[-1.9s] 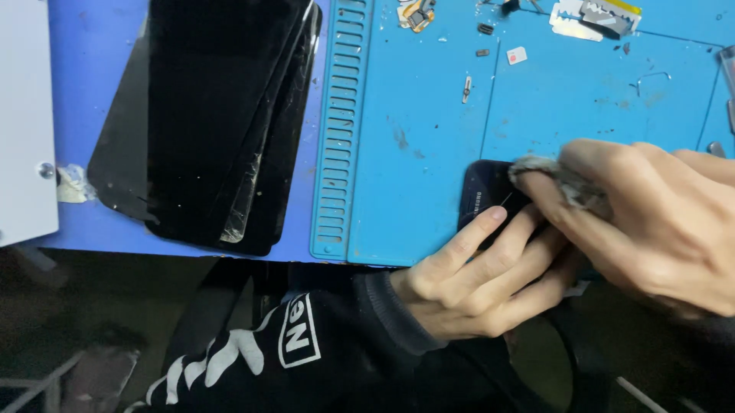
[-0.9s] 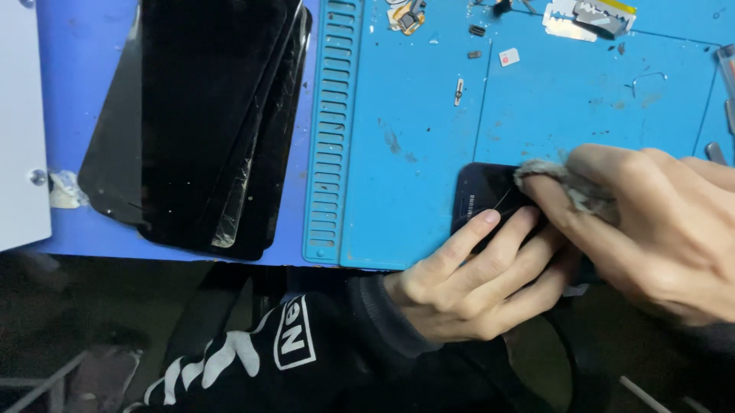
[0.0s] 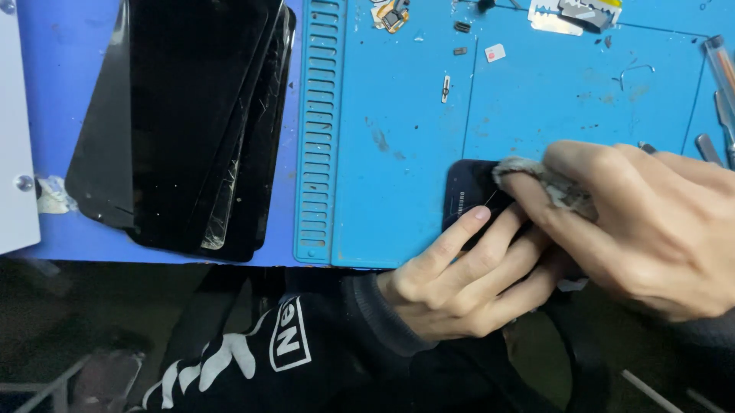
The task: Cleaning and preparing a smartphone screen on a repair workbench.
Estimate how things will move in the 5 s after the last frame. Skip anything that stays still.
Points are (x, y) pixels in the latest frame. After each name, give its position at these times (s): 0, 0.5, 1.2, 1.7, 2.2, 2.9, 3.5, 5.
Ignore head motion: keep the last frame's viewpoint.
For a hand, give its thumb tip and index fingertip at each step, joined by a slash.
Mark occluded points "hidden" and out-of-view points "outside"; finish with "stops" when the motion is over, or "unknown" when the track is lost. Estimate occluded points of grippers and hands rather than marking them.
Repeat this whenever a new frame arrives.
gray cleaning cloth: (551, 185) (548, 182) (552, 185) (546, 187) (557, 186) (573, 198) (556, 187) (511, 179)
right hand: (555, 220)/(515, 173) (559, 224)/(514, 170) (572, 224)/(511, 174) (568, 225)/(511, 175) (580, 227)/(523, 176) (582, 230)/(540, 190) (585, 233)/(518, 176) (520, 209)/(471, 166)

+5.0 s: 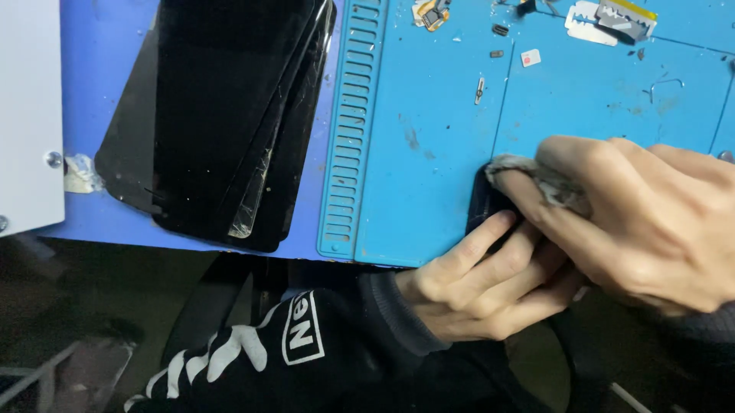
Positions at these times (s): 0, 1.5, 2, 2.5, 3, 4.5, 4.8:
gray cleaning cloth: (544, 184) (567, 184) (588, 196) (648, 210) outside (688, 228) (683, 229)
left hand: (563, 289)/(579, 253) (558, 293)/(568, 254) (557, 289)/(578, 253) (568, 290)/(590, 255) (560, 290)/(592, 264) (631, 266)/(650, 230) (642, 266)/(653, 228)
right hand: (550, 214)/(505, 168) (570, 224)/(529, 171) (597, 244)/(550, 183) (641, 239)/(616, 197) (671, 270)/(655, 228) (674, 261)/(654, 215) (665, 250)/(650, 214)

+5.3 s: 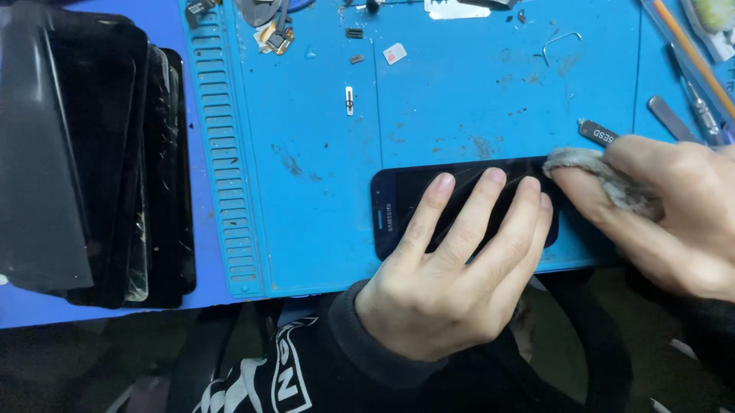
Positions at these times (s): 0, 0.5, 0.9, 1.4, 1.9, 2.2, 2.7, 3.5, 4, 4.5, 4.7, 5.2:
gray cleaning cloth: (609, 180) (608, 184) (594, 180) (594, 189) (601, 193) (603, 228) (610, 190) (611, 256) (626, 238) (608, 216) (606, 235) (596, 214)
left hand: (524, 241)/(537, 202) (525, 236)/(540, 199) (530, 239)/(540, 196) (521, 248)/(540, 200) (519, 251)/(542, 208) (517, 253)/(546, 206) (522, 252)/(533, 227) (518, 246)/(522, 229) (516, 245)/(518, 226) (515, 246)/(520, 225) (515, 248)/(526, 224) (515, 246)/(520, 225)
right hand: (585, 203)/(571, 182) (605, 216)/(570, 178) (597, 212)/(552, 171) (596, 229)/(556, 176) (602, 236)/(561, 179) (611, 279)/(565, 222) (590, 226)/(570, 170) (618, 305)/(572, 242) (621, 288)/(586, 219) (598, 252)/(567, 197) (597, 280)/(568, 223) (595, 254)/(557, 204)

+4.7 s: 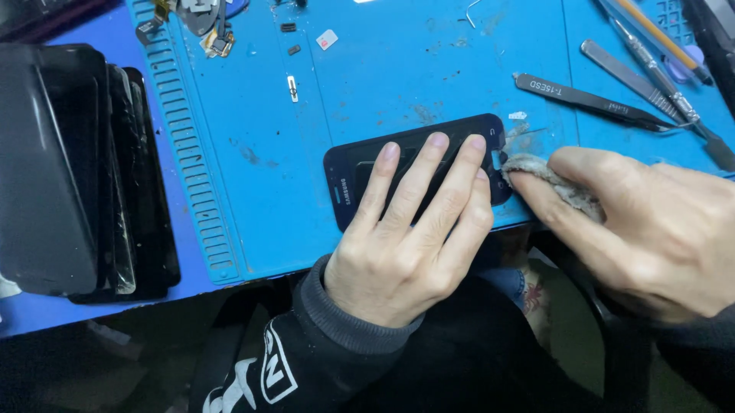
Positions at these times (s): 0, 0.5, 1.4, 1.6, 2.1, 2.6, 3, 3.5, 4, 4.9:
gray cleaning cloth: (559, 185) (543, 164) (541, 166) (535, 161) (605, 165) (553, 159) (547, 154) (524, 139) (524, 133) (529, 172)
left hand: (472, 206)/(479, 182) (470, 203)/(473, 183) (474, 204)/(474, 186) (472, 203)/(471, 183) (470, 200)/(469, 186) (468, 205)/(470, 185) (468, 207)/(470, 186) (472, 205)/(471, 188) (463, 210)/(469, 181) (453, 207)/(448, 219)
right hand: (560, 229)/(523, 178) (549, 203)/(506, 159) (543, 204)/(503, 156) (538, 197)/(500, 151) (563, 182)/(583, 189) (568, 198)/(517, 159) (552, 192)/(500, 154) (524, 179)/(481, 134) (531, 178)/(484, 126) (525, 197)/(491, 155)

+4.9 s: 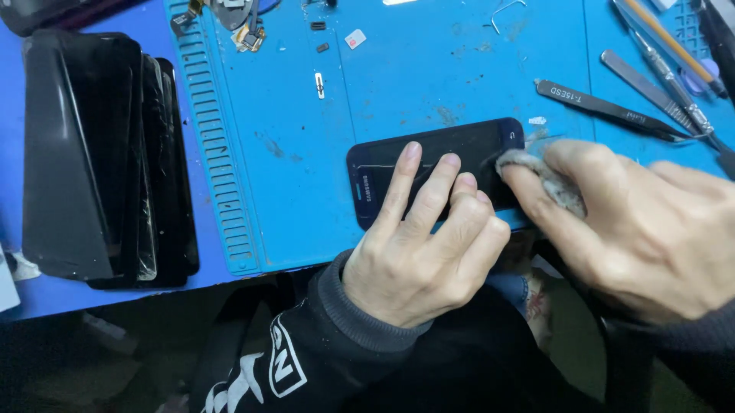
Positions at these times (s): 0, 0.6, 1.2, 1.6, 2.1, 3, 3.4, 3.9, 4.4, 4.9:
gray cleaning cloth: (549, 180) (550, 159) (557, 167) (532, 157) (608, 223) (570, 189) (552, 169) outside outside outside
black ESD tweezers: (614, 112) (614, 112) (614, 112) (614, 112) (614, 112) (614, 112) (614, 112) (614, 112) (630, 100) outside
left hand: (472, 211)/(467, 223) (476, 202)/(469, 221) (473, 204)/(470, 218) (468, 208)/(470, 220) (476, 224)/(486, 204) (476, 216)/(475, 209) (471, 231)/(479, 208) (473, 233)/(492, 196) (480, 228)/(493, 194) (484, 216)/(505, 173)
right hand: (543, 205)/(512, 163) (568, 216)/(514, 152) (570, 213)/(517, 160) (528, 186)/(493, 146) (610, 254)/(563, 225) (557, 207)/(522, 176) (546, 190)/(510, 151) outside (668, 126)/(681, 84) (690, 112)/outside

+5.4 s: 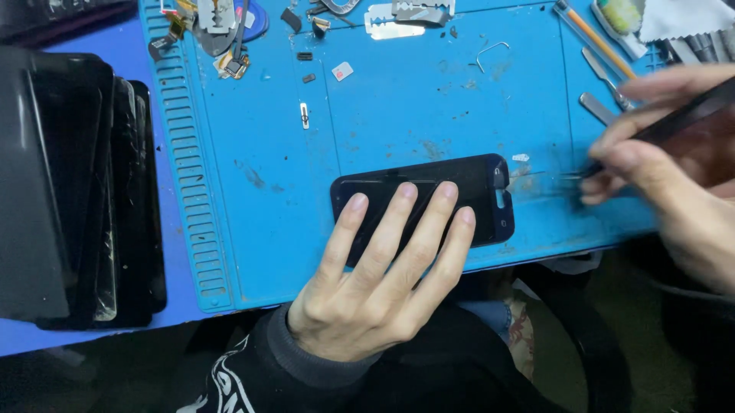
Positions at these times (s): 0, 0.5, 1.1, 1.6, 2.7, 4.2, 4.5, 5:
black ESD tweezers: (672, 124) (602, 139) stops
metal flat-blade pry tool: (606, 78) (606, 78) (606, 78) (606, 78) (663, 113) (542, 188) stops
left hand: (451, 250)/(466, 212) (455, 256)/(472, 213) (464, 260)/(478, 215) (463, 259)/(480, 214) (449, 256)/(474, 214) (450, 235)/(450, 197) (450, 238)/(450, 201) (451, 237)/(446, 204)
right hand: (618, 160)/(621, 146) outside outside outside (666, 125)/(690, 123) (564, 187)/(565, 191) (558, 188)/(560, 197) (562, 193)/(562, 202)

